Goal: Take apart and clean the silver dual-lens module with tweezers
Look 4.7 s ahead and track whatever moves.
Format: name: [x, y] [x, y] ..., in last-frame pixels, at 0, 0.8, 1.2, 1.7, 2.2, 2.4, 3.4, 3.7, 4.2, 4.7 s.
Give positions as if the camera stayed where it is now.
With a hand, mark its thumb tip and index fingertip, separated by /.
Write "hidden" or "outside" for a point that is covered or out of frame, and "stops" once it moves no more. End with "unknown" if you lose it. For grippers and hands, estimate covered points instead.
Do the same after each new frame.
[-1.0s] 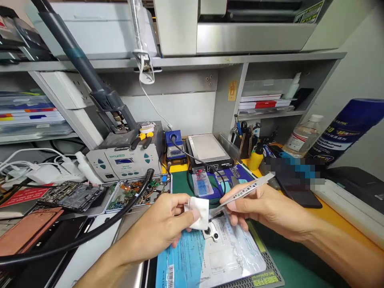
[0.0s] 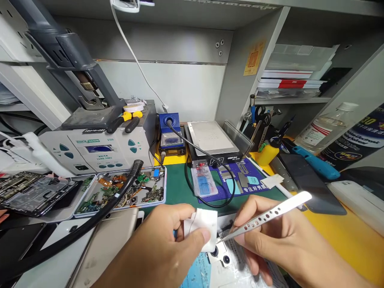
silver perforated tweezers: [264, 218] [260, 230] [260, 230] [261, 230] [260, 230] [261, 231] [258, 230] stops
left hand: [200, 230]/[190, 249] [200, 230]/[181, 244] [200, 230]/[180, 244] [200, 231]/[183, 247] [201, 233]/[182, 247] [201, 231]/[182, 247] [199, 232]/[185, 251] [199, 231]/[183, 250] [198, 231]/[184, 250] [197, 231]/[188, 256]
right hand: [231, 230]/[238, 233] [220, 243]/[236, 247] [223, 243]/[236, 249] [224, 246]/[236, 251] stops

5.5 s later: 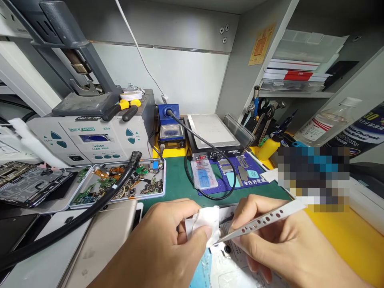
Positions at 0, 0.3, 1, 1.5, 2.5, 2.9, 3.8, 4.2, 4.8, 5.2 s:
silver perforated tweezers: [262, 221] [261, 221] [265, 201] [266, 201] [260, 222] stops
folded white cleaning wipe: [205, 224] [205, 224] [197, 212] [199, 220] [204, 224] stops
left hand: [198, 224]/[189, 245] [201, 221]/[189, 246] [201, 208]/[196, 224] [200, 219]/[192, 236] [198, 222]/[189, 244] [199, 223]/[200, 245] [197, 225]/[199, 247] [198, 225]/[194, 248] [199, 224]/[189, 247] [199, 223]/[187, 244]
right hand: [229, 239]/[240, 243] [230, 240]/[238, 243] [237, 210]/[245, 219] [235, 213]/[242, 220] [225, 239]/[238, 241] [227, 236]/[240, 239] [229, 237]/[239, 239] [227, 236]/[238, 238] [227, 239]/[239, 240] [227, 239]/[239, 242]

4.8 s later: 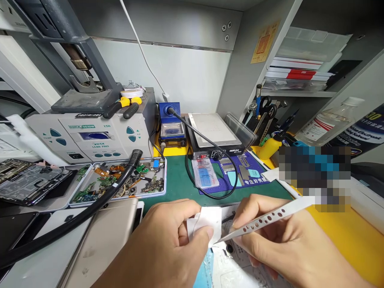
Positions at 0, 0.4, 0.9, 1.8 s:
silver perforated tweezers: [265, 219] [265, 220] [266, 218] [272, 196]
folded white cleaning wipe: [206, 224] [206, 224] [207, 224] [198, 215]
left hand: [201, 223]/[192, 246] [201, 222]/[190, 243] [202, 221]/[192, 245] [200, 215]/[194, 229]
right hand: [230, 239]/[242, 240] [229, 238]/[241, 241] [229, 241]/[246, 243] [241, 204]/[245, 213]

